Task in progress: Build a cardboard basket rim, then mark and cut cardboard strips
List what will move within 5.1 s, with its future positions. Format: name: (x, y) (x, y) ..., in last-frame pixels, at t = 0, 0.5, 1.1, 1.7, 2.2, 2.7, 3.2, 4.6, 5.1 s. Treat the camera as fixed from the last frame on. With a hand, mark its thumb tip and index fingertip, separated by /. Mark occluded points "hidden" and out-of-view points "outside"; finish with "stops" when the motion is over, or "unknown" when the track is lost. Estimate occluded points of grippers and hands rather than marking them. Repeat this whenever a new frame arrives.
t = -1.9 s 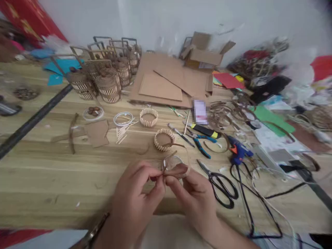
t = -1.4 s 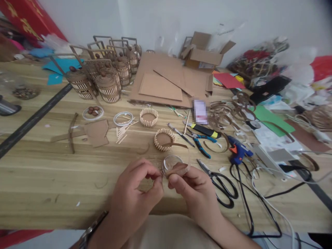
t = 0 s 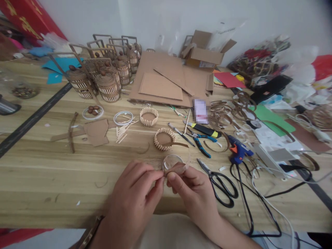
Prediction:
long brown cardboard strip: (178, 169) (179, 169) (178, 170) (179, 171) (178, 171) (178, 172) (177, 168) (200, 168) (176, 170)
white tape backing strip: hidden hidden hidden hidden hidden hidden hidden (124, 151) (117, 151)
left hand: (158, 174)/(163, 179) (156, 173)/(163, 179) (154, 176)/(161, 185) (157, 176)/(164, 181) (154, 177)/(157, 185) (156, 176)/(157, 182) (161, 177)/(159, 183) (117, 158)/(117, 164) (158, 162)/(164, 166)
right hand: (167, 172)/(167, 185) (167, 173)/(168, 187) (167, 173)/(169, 188) (167, 175)/(170, 190) (166, 176)/(167, 188) (163, 178)/(160, 182) (168, 173)/(168, 187) (193, 176)/(188, 182) (166, 184)/(165, 192)

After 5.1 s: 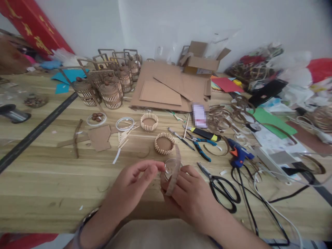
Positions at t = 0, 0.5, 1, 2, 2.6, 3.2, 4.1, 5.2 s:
round basket of wooden sticks and cardboard: (164, 143) (164, 143) (164, 143) (183, 197) (167, 207) (164, 199) (167, 202) (169, 213)
long brown cardboard strip: (175, 173) (176, 166) (197, 177) (233, 216) (204, 243) (204, 216) (203, 226) (218, 223)
left hand: (157, 165)/(163, 169) (167, 175)/(166, 186) (188, 190)/(181, 199) (172, 192)/(163, 194) (168, 200)/(167, 203) (157, 193)/(151, 191) (165, 191)/(159, 196) (173, 194)/(163, 211)
right hand: (165, 187)/(164, 195) (160, 190)/(163, 190) (207, 174)/(199, 173) (204, 204)/(204, 203) (174, 203)/(179, 204) (184, 191)/(189, 193) (182, 203)/(187, 203) (192, 202)/(196, 204)

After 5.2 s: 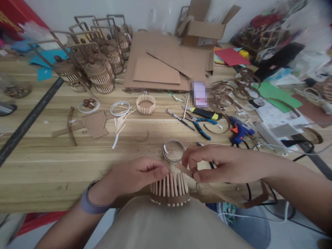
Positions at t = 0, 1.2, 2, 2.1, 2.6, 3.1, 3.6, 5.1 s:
round basket of wooden sticks and cardboard: (170, 188) (172, 193) (142, 192) (141, 189) (155, 190) (160, 193) (162, 195) (164, 203)
long brown cardboard strip: (218, 194) (225, 190) (196, 173) (189, 175) (173, 176) (191, 181) (184, 230) (198, 188)
left hand: (173, 171)/(164, 186) (182, 185)/(170, 193) (140, 176)/(126, 191) (138, 174)/(124, 189) (158, 177)/(145, 189) (164, 202)/(155, 196) (169, 203)/(158, 207) (171, 207)/(155, 219)
right hand: (193, 177)/(196, 179) (198, 189)/(197, 187) (206, 138)/(204, 141) (206, 127)/(207, 133) (168, 182)/(166, 178) (175, 194)/(177, 202) (188, 214)/(193, 227) (179, 191)/(182, 199)

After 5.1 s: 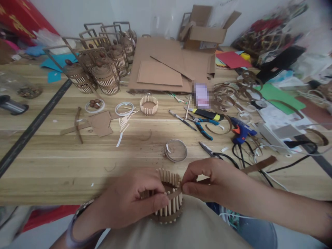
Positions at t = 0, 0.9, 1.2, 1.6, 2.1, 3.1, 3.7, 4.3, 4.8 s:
round basket of wooden sticks and cardboard: (167, 196) (163, 178) (162, 169) (163, 166) (165, 165) (166, 167) (163, 160) (167, 166) (164, 158)
long brown cardboard strip: (200, 183) (174, 177) (173, 168) (178, 162) (177, 167) (179, 166) (175, 163) (177, 167) (176, 164)
left hand: (174, 198)/(159, 211) (161, 177)/(158, 182) (165, 168)/(159, 180) (158, 166)/(153, 177) (166, 171)/(165, 174) (168, 175)/(159, 185) (169, 166)/(169, 174) (170, 172)/(161, 184) (173, 165)/(173, 177)
right hand: (182, 186)/(184, 194) (177, 177)/(174, 183) (173, 170)/(166, 171) (178, 161)/(170, 158) (179, 165)/(173, 169) (180, 164)/(174, 169) (177, 160)/(168, 156) (180, 162)/(174, 167) (178, 166)/(168, 163)

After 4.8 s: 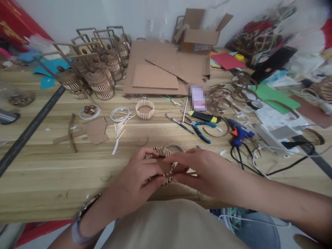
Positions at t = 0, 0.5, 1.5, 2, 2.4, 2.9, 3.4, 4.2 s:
round basket of wooden sticks and cardboard: (161, 167) (163, 174) (166, 171) (168, 167) (166, 164) (168, 175) (167, 177) (170, 171)
long brown cardboard strip: (173, 174) (175, 176) (180, 176) (173, 178) (183, 174) (175, 181) (173, 187) (173, 178)
left hand: (169, 176)/(170, 188) (165, 185)/(159, 196) (168, 184)/(158, 196) (165, 178)/(169, 178) (168, 174)/(165, 184) (170, 190)/(162, 197) (168, 195)/(158, 199) (169, 177)/(164, 189)
right hand: (175, 175)/(164, 172) (178, 170)/(168, 171) (183, 169)/(176, 170) (181, 171)/(177, 178) (183, 172)/(175, 163) (186, 167)/(174, 168) (185, 168)/(178, 178) (176, 184)/(173, 178)

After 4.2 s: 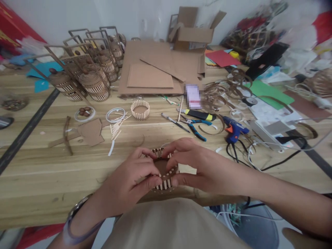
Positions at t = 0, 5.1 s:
round basket of wooden sticks and cardboard: (163, 169) (143, 114)
left hand: (162, 176)/(158, 188) (144, 121)/(144, 124)

